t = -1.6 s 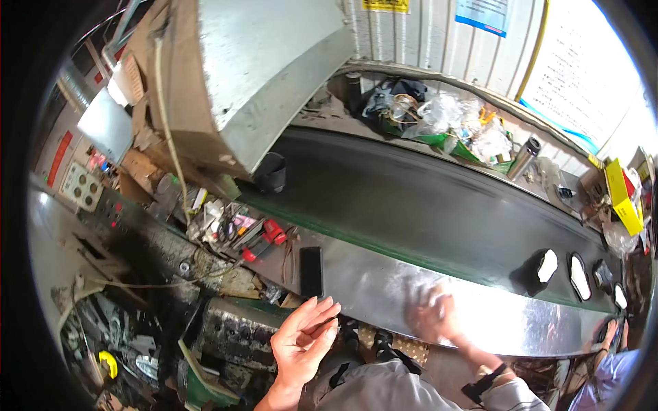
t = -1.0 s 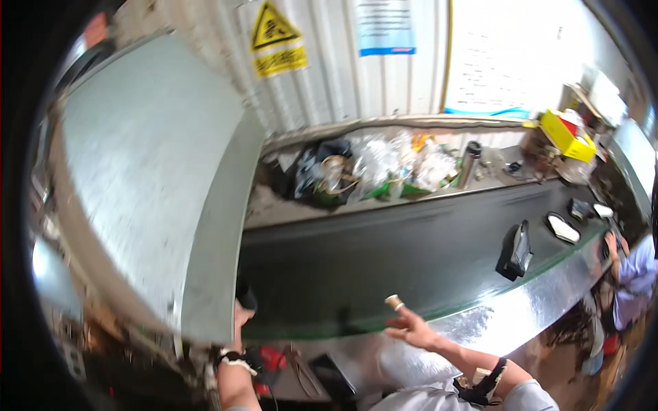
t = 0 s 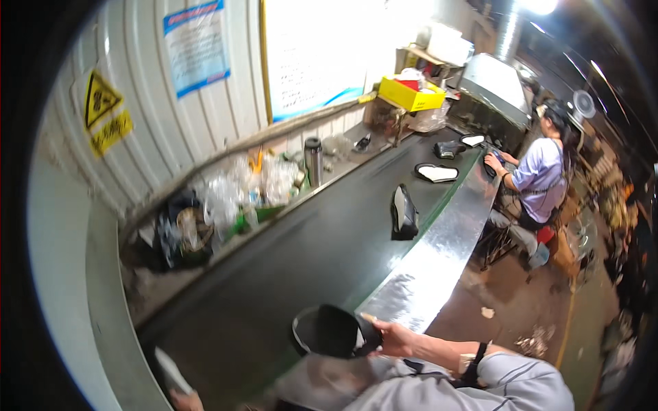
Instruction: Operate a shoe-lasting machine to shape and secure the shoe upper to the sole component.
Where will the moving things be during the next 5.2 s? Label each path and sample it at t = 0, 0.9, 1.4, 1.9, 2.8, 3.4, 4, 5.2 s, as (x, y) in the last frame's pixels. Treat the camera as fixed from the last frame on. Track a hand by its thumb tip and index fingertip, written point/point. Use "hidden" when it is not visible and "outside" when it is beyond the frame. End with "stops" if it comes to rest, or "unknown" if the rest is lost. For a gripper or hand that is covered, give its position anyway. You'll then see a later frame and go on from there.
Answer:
black leather shoe upper: (334, 331) (368, 362) (371, 359) (390, 368) hidden hidden hidden hidden
green shoe last with white insole: (173, 372) (326, 347) (396, 365) (418, 366) hidden hidden hidden hidden
left hand: (183, 386)/(165, 382) (320, 348)/(325, 345) (316, 347)/(321, 354) (345, 353)/(337, 362) unknown
right hand: (374, 321)/(362, 323) (419, 371)/(407, 369) (407, 378)/(396, 348) (428, 372)/(408, 350) unknown

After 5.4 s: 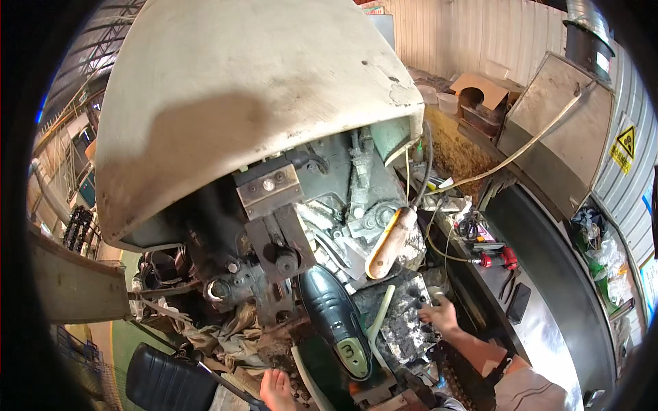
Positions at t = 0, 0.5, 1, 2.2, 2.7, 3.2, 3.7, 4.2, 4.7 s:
left hand: (266, 372)/(274, 370) outside/(281, 410) (357, 341)/(310, 315) (544, 381)/(554, 361) unknown
right hand: (422, 310)/(431, 297) (452, 318)/(461, 304) (478, 368)/(479, 362) outside outside unknown

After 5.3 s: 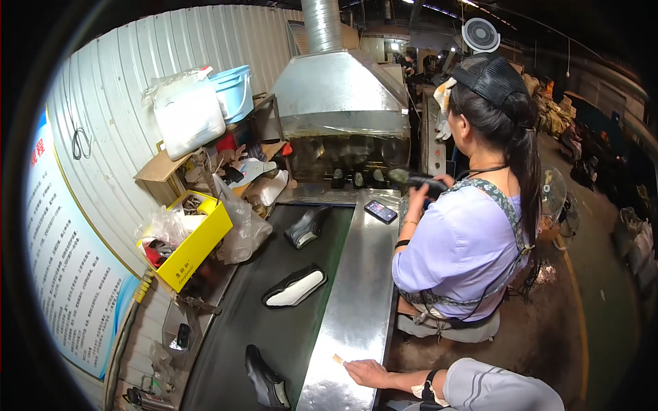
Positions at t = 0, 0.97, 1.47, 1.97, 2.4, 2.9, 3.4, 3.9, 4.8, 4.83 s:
black leather shoe upper: hidden hidden hidden hidden hidden outside (242, 378) stops
green shoe last with white insole: hidden hidden hidden hidden hidden outside (238, 380) stops
right hand: (350, 371)/(345, 365) (340, 369)/(332, 351) outside outside unknown

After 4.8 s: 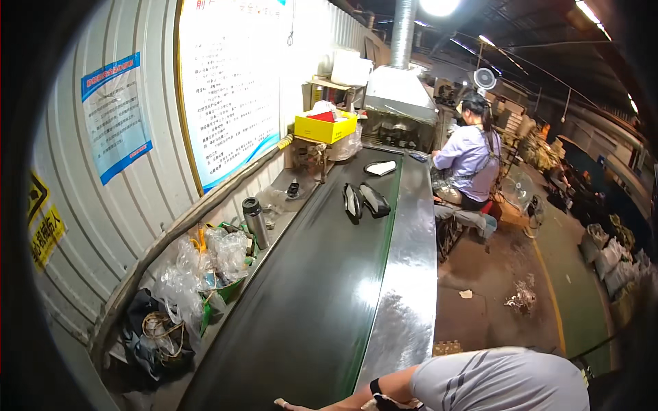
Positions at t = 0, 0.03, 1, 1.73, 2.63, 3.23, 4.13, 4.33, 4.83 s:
black leather shoe upper: hidden hidden (390, 338) (413, 316) (437, 344) (418, 343) (423, 342) (423, 348) outside
green shoe last with white insole: hidden hidden hidden hidden hidden (380, 361) (447, 328) (449, 333) (524, 384)
left hand: outside outside outside (425, 321)/(415, 320) (416, 354)/(423, 348) (363, 375)/(372, 359) (378, 353)/(370, 368) (378, 360)/(372, 373) outside
right hand: outside/(270, 410) outside/(269, 409) (406, 329)/(387, 325) (460, 319)/(435, 295) (459, 355)/(427, 328) (456, 333)/(443, 331) (452, 341)/(433, 330) (453, 346)/(432, 333) outside

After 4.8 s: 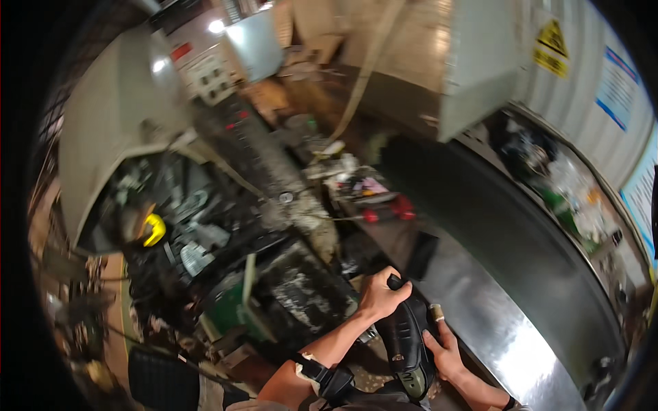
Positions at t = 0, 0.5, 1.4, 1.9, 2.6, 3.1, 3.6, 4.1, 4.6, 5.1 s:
black leather shoe upper: (403, 334) (165, 298) (179, 280) (186, 281) (183, 282) (183, 282) (183, 282) (183, 277) (152, 283) hidden
green shoe last with white insole: (413, 382) (206, 340) (211, 313) (217, 315) (217, 316) (217, 316) (217, 316) (216, 310) (184, 303) hidden
left hand: (411, 284)/(399, 282) (170, 291)/(176, 287) (194, 294)/(205, 292) (201, 296)/(209, 293) (199, 304)/(209, 301) (252, 377)/(249, 377) (200, 315)/(207, 311) (201, 293)/(214, 286) (226, 302)/(193, 284) unknown
right hand: (424, 332)/(430, 313) (222, 297)/(226, 282) (222, 276)/(235, 265) (224, 276)/(236, 261) (226, 273)/(242, 264) (324, 271)/(341, 261) (249, 269)/(254, 274) (231, 275)/(228, 283) (312, 267)/(316, 250) outside

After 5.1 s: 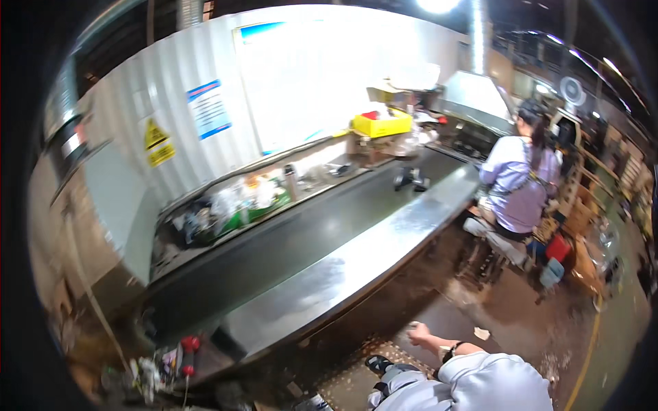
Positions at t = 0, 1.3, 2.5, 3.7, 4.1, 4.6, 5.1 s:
black leather shoe upper: hidden hidden hidden hidden hidden (337, 220) (366, 185)
green shoe last with white insole: hidden hidden hidden hidden hidden (336, 225) (366, 184)
right hand: (409, 331)/(409, 323) (388, 243)/(394, 236) (387, 243)/(394, 238) (346, 271)/(350, 262) (237, 318)/(238, 322) (339, 207)/(344, 193) (310, 286)/(303, 280)

